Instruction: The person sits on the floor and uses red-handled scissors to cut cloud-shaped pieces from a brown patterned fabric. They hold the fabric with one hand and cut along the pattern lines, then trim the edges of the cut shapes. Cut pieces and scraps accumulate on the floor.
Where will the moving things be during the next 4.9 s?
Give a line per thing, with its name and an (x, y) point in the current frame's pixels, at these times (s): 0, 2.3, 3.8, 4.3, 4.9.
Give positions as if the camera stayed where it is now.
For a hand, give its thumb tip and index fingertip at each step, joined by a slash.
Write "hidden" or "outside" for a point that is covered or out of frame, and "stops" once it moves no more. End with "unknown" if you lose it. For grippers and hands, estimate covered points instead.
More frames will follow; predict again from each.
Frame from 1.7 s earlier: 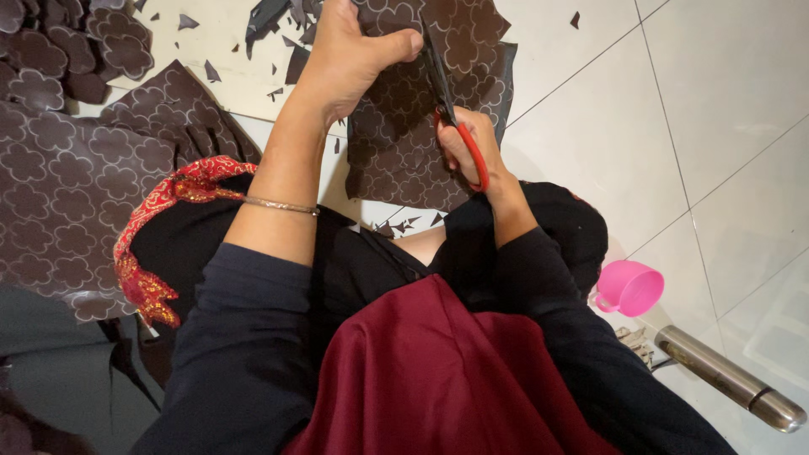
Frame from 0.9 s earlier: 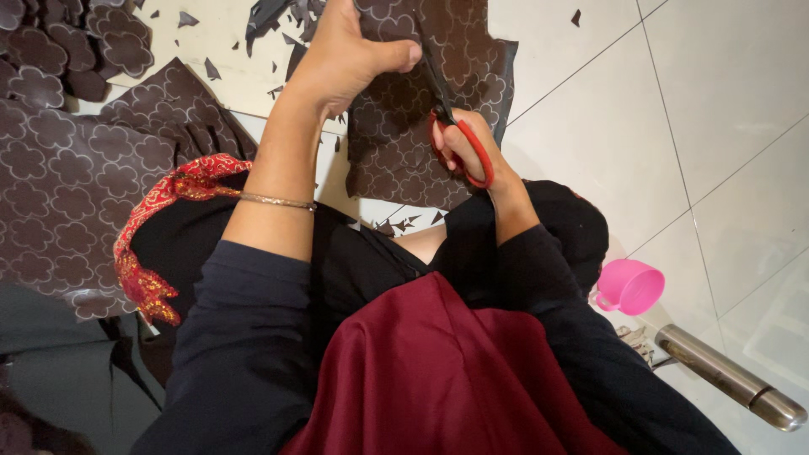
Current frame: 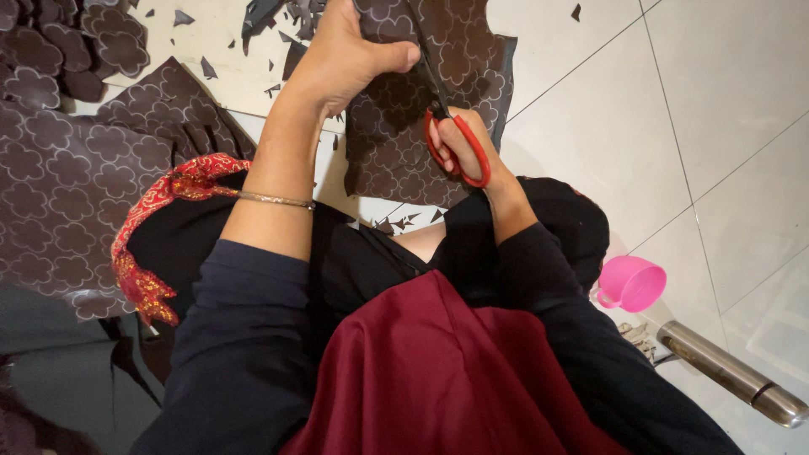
red-handled scissors: (440, 106) (478, 77) (456, 87) (461, 97) (465, 90)
jagged brown patterned fabric sheet: (430, 28) outside outside outside outside
left hand: (417, 49)/outside outside outside outside (411, 13)/outside
right hand: (443, 120)/(444, 147) (512, 88)/(474, 135) (476, 104)/(462, 136) (513, 93)/(455, 154) (493, 99)/(451, 136)

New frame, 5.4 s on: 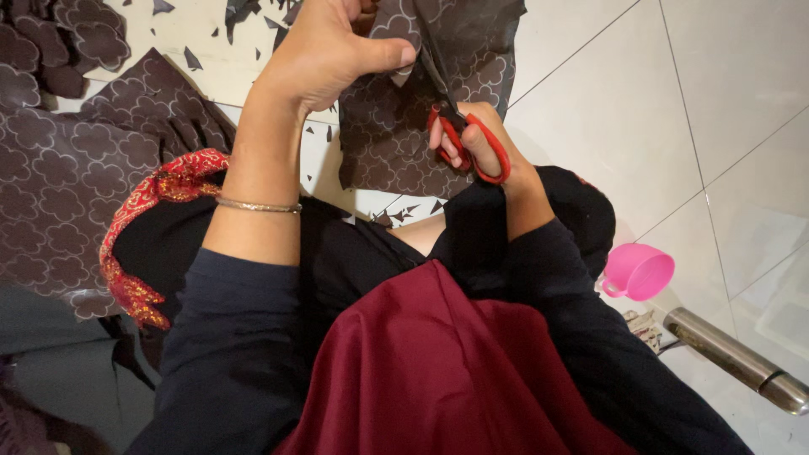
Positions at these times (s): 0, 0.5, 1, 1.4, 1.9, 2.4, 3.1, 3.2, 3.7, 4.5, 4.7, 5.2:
red-handled scissors: (449, 109) (448, 115) (449, 119) (450, 122) (453, 127) (452, 137) (453, 139) (448, 137) (449, 144) (443, 125) (445, 126) (452, 134)
jagged brown patterned fabric sheet: (453, 28) (454, 35) (457, 38) (462, 46) (465, 53) (454, 62) (457, 65) (456, 65) (460, 78) (447, 48) (451, 50) (450, 56)
left hand: (405, 54)/(407, 18) (400, 54)/(402, 18) (399, 65)/(405, 25) (396, 80)/(423, 15) (398, 85)/(431, 19) (402, 98)/(436, 34) (402, 105)/(437, 37) (403, 103)/(438, 36) (398, 108)/(425, 54) (420, 68)/(402, 54) (421, 70)/(411, 47) (414, 82)/(418, 51)
right hand: (478, 131)/(440, 146) (478, 135)/(435, 148) (486, 147)/(446, 154) (485, 157)/(460, 162) (486, 159)/(471, 165) (495, 164)/(456, 175) (489, 167)/(462, 175) (484, 167)/(458, 173) (481, 169)/(459, 177) (471, 153)/(445, 163) (475, 156)/(452, 167) (479, 161)/(464, 170)

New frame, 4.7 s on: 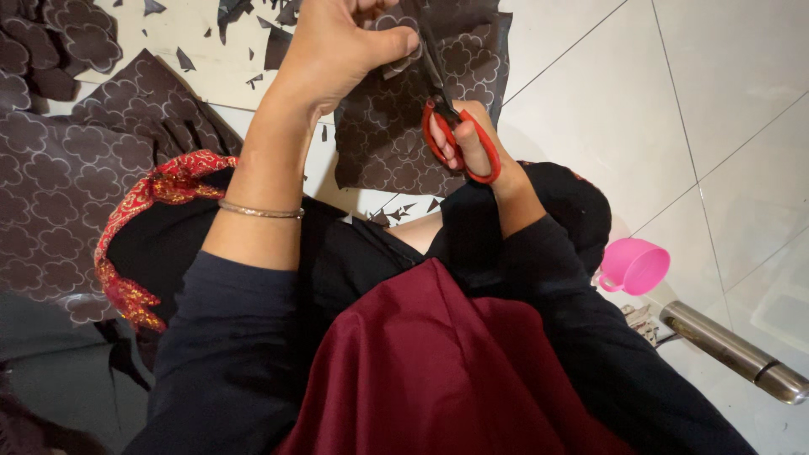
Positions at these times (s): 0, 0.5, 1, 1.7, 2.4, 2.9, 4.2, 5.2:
red-handled scissors: (440, 100) (448, 108) (452, 114) (449, 101) (451, 102) (447, 99) (447, 101) (438, 97)
small brown cloud-pattern fabric piece: hidden hidden hidden (398, 25) (410, 26) (408, 36) (407, 42) (399, 35)
left hand: (412, 36)/(400, 11) (405, 51)/(409, 16) (395, 68)/(400, 43) (390, 8)/(391, 12) (404, 17)/(403, 16) (410, 40)/(406, 29) (408, 43)/(405, 30) (404, 37)/(393, 38)
right hand: (473, 130)/(448, 147) (478, 134)/(461, 150) (483, 139)/(467, 158) (476, 126)/(442, 140) (462, 139)/(427, 119) (467, 136)/(428, 126) (475, 135)/(453, 140) (457, 120)/(442, 138)

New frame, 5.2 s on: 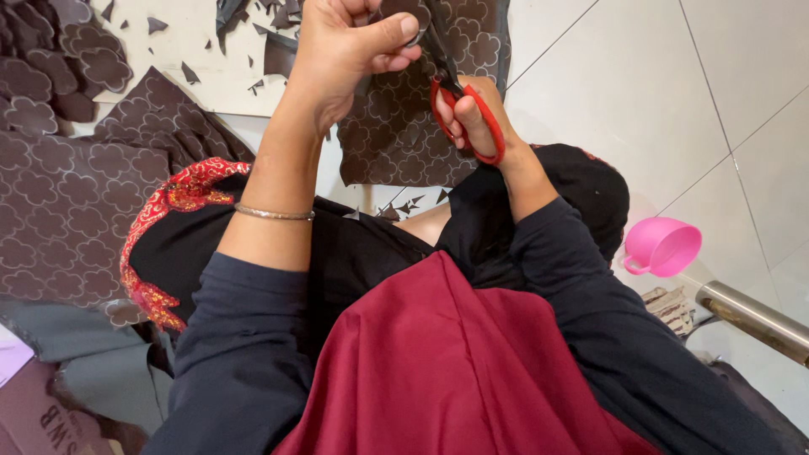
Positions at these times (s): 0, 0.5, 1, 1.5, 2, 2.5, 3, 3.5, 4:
red-handled scissors: (449, 80) (439, 76) (435, 75) (433, 79) (434, 69) (459, 41) (461, 44) (472, 27) (607, 63)
small brown cloud-pattern fabric piece: (404, 18) (394, 13) (389, 13) (390, 17) (389, 6) outside (358, 0) (392, 26) hidden
left hand: (410, 20)/(399, 21) (403, 13)/(400, 13) (398, 10)/(395, 5) (398, 15)/(395, 9) (392, 6)/outside outside outside (400, 34)/(407, 39) outside
right hand: (469, 102)/(456, 123) (457, 90)/(442, 117) (448, 88)/(436, 117) (450, 93)/(446, 124) (440, 83)/(424, 105) (459, 49)/(429, 73) (460, 50)/(429, 74) (467, 21)/(426, 54) (605, 62)/(548, 71)

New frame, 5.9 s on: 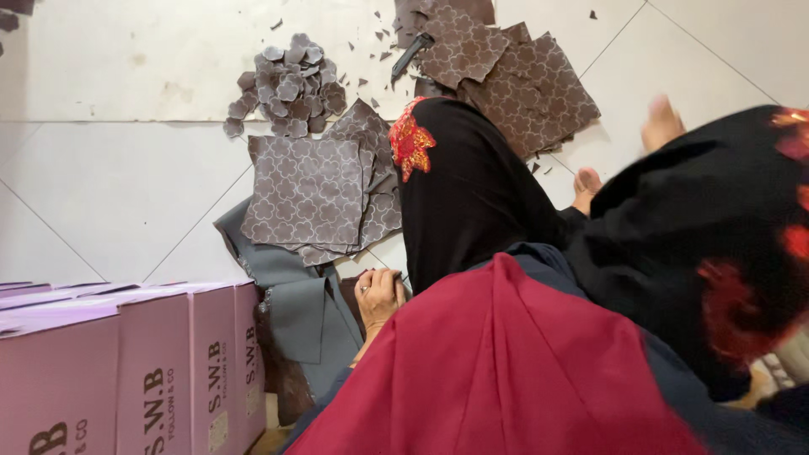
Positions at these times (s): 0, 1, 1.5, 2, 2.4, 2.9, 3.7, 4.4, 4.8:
red-handled scissors: hidden (462, 204) (388, 273) (507, 186) (625, 143) (605, 145) (588, 187) (564, 246) (566, 249)
small brown cloud-pattern fabric piece: hidden (253, 45) (353, 96) (450, 146) (526, 184) (520, 194) (489, 198) (475, 195) (474, 195)
left hand: (400, 273)/(397, 264) (259, 41)/(267, 24) unknown
right hand: outside/(766, 116) (450, 250)/(429, 224) (398, 414)/(392, 349) (484, 239)/(474, 216) (564, 194)/(565, 172) (545, 204)/(552, 189) (569, 220)/(553, 209) (551, 272)/(562, 262) (549, 274)/(563, 261)

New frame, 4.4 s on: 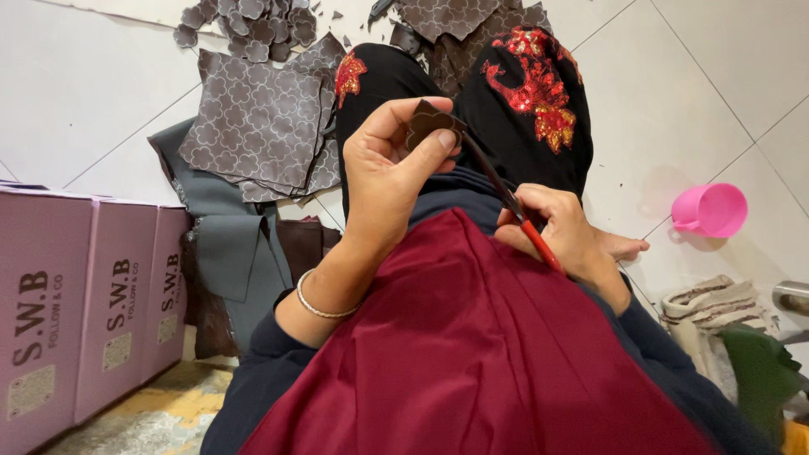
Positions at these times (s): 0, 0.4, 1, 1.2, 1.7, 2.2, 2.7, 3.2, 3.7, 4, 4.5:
small brown cloud-pattern fabric piece: (434, 128) (432, 127) (428, 126) (428, 126) (419, 122) (419, 105) (414, 106) (415, 100) (419, 116) (418, 121) (425, 94)
left hand: (446, 134)/(443, 107) (450, 135)/(443, 104) (448, 135)/(440, 101) (446, 134)/(439, 103) (434, 129)/(433, 92) (429, 127)/(387, 109) (433, 127)/(422, 97) (434, 129)/(413, 118) (431, 137)/(431, 112) (433, 146)/(435, 113) (440, 136)/(416, 121)
right hand: (499, 233)/(511, 226) (496, 234)/(512, 225) (492, 241)/(525, 232) (494, 244)/(531, 233) (514, 237)/(521, 228) (506, 237)/(514, 223) stops

